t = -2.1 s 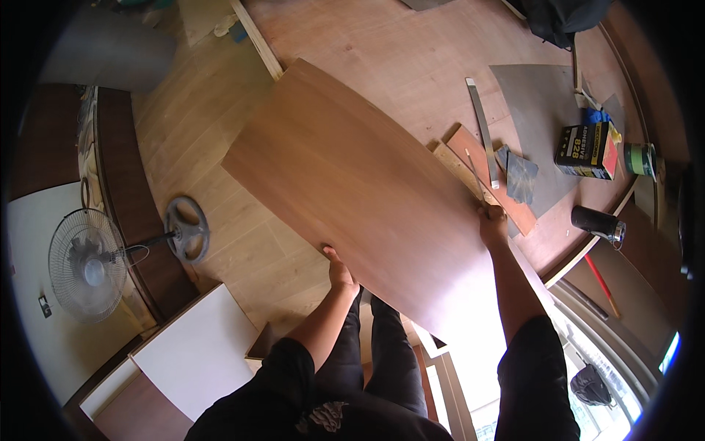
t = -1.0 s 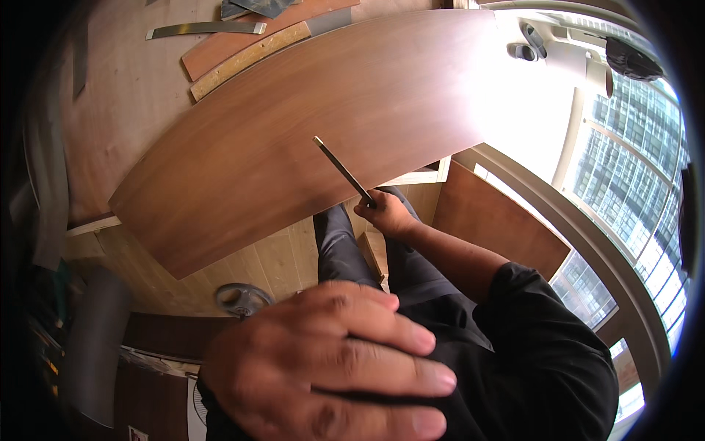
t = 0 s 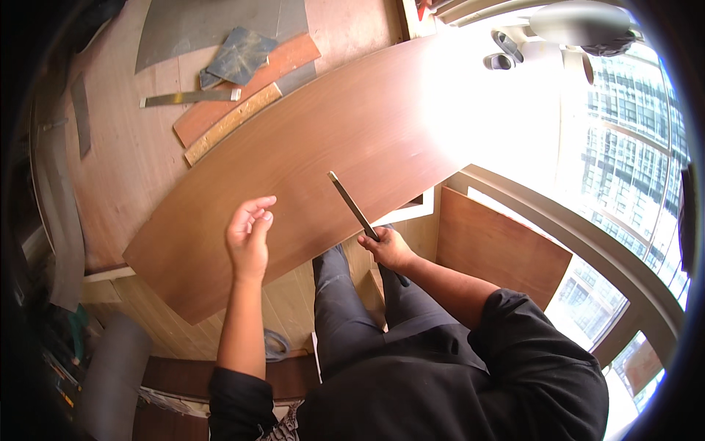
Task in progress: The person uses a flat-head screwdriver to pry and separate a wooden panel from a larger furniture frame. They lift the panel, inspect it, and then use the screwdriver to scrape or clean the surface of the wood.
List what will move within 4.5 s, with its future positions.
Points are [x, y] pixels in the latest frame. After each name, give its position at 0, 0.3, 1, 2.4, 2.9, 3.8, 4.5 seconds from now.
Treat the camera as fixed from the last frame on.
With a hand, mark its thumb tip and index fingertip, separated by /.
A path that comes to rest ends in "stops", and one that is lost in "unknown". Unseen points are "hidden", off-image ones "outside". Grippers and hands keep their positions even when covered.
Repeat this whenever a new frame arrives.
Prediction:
brown wooden panel: [308, 171] [307, 162] [327, 149] [382, 126] [389, 126] [392, 122] [378, 105]
flat metal file with black handle: [358, 212] [399, 232] [429, 234] [505, 149] [483, 140] [480, 136] [472, 113]
left hand: [265, 219]/[266, 202] [306, 199]/[288, 174] [301, 196]/[278, 173] [383, 76]/[362, 53] [383, 76]/[361, 52] [385, 76]/[363, 52] [377, 56]/[352, 33]
right hand: [358, 239]/[364, 243] [385, 243]/[389, 247] [425, 249]/[424, 248] [494, 149]/[492, 149] [478, 140]/[469, 141] [476, 137]/[468, 136] [469, 104]/[457, 110]

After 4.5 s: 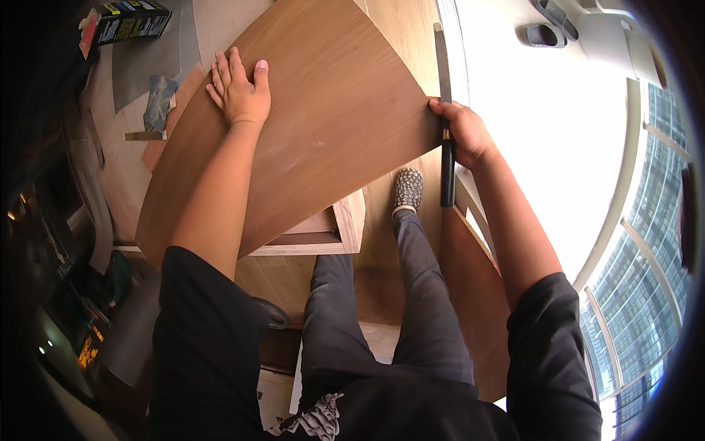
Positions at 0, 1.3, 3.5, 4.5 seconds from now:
flat metal file with black handle: [446, 114] [461, 124] [444, 117] [463, 113]
right hand: [435, 100]/[424, 108] [465, 125]/[482, 138] [446, 120]/[470, 132] [456, 112]/[480, 124]

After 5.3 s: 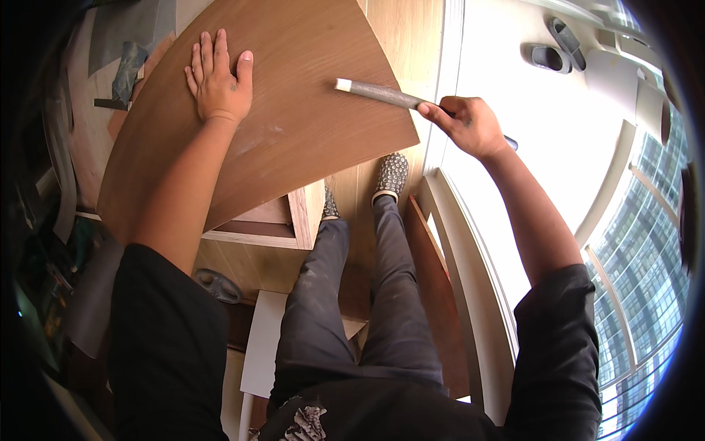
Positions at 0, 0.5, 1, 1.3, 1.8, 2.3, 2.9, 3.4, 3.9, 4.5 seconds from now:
flat metal file with black handle: [425, 107] [435, 119] [445, 115] [406, 81] [422, 88] [422, 80] [435, 90] [411, 57] [389, 28] outside
right hand: [421, 106]/[446, 124] [428, 117]/[454, 134] [436, 113]/[456, 128] [405, 88]/[434, 107] [413, 89]/[441, 111] [418, 79]/[442, 103] [423, 86]/[450, 108] [408, 63]/[435, 82] [393, 30]/[432, 55] outside/[399, 12]

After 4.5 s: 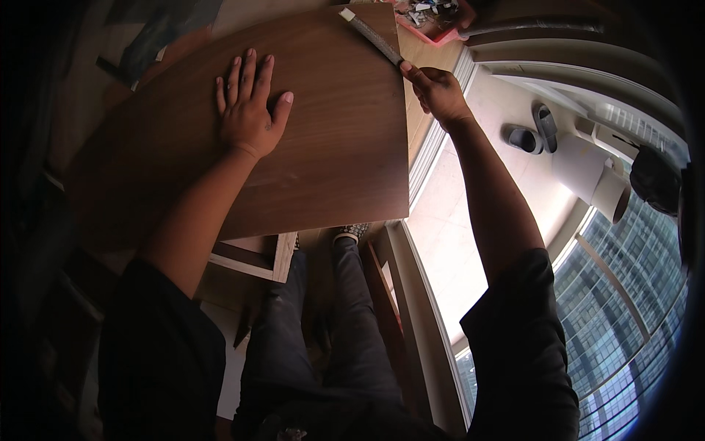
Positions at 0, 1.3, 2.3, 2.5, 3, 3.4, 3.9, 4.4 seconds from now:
brown wooden panel: [259, 141] [264, 134] [266, 128] [265, 129] [254, 131] stops
flat metal file with black handle: [403, 65] [433, 94] [491, 84] [479, 85] [506, 98] [414, 105] [413, 53] [402, 13]
right hand: [406, 70]/[423, 97] [425, 99]/[414, 88] [513, 73]/[498, 73] [509, 74]/[494, 76] [521, 86]/[490, 106] [416, 104]/[427, 132] [414, 56]/[420, 74] [401, 13]/[412, 39]

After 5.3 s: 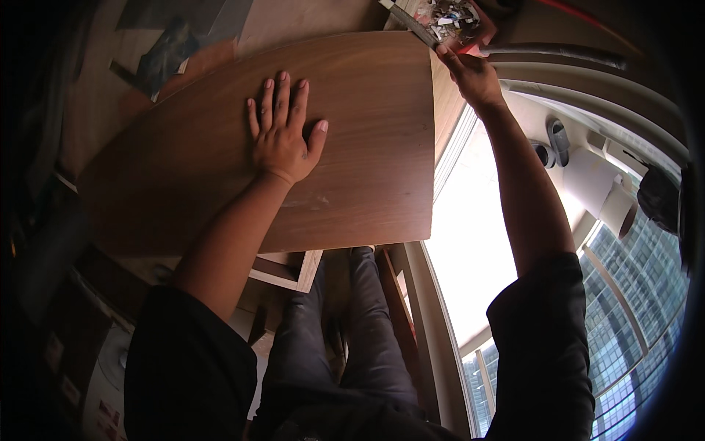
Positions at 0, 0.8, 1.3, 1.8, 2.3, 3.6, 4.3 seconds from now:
brown wooden panel: [278, 152] [278, 152] [283, 152] [287, 152] [287, 151] [285, 163] [308, 174]
flat metal file with black handle: [436, 46] [454, 63] [435, 56] [434, 75] [426, 46] [476, 292] [480, 292]
right hand: [437, 47]/[453, 75] [439, 70]/[423, 54] [440, 57]/[447, 80] [437, 75]/[448, 100] [430, 57]/[443, 79] [480, 290]/[468, 304] [482, 292]/[472, 303]

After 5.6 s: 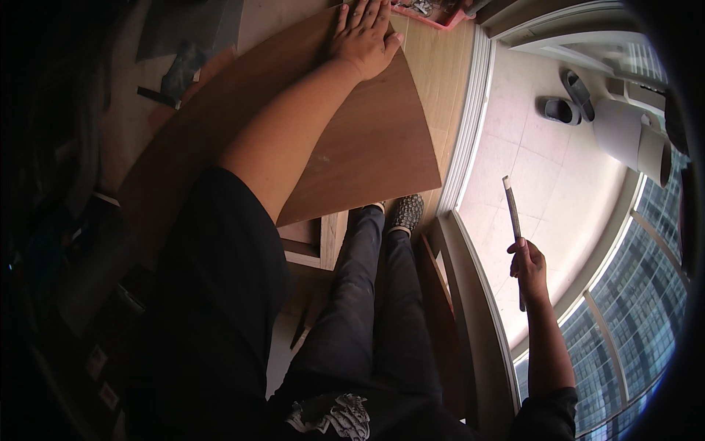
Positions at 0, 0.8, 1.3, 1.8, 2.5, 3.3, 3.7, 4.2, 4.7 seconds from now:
brown wooden panel: [289, 138] [286, 131] [281, 127] [280, 124] [286, 125] [297, 143] [284, 138] [252, 142] [232, 159]
flat metal file with black handle: [518, 240] [446, 106] [430, 57] [411, 15] [445, 40] [505, 235] [500, 234] [496, 203] [302, 2]
left hand: [398, 34]/[387, 1] [318, 63]/[294, 35] [320, 67]/[299, 38] [325, 67]/[303, 37] [322, 67]/[300, 38] [442, 192]/[455, 167] [420, 196]/[441, 179] [409, 209]/[426, 180] [289, 134]/[262, 111]
right hand: [522, 237]/[511, 253] [446, 108]/[458, 127] [428, 59]/[450, 82] [411, 16]/[433, 41] [433, 12]/[435, 34] [497, 216]/[495, 214] [492, 216]/[490, 213] [485, 197]/[483, 195] [326, 9]/[319, 3]

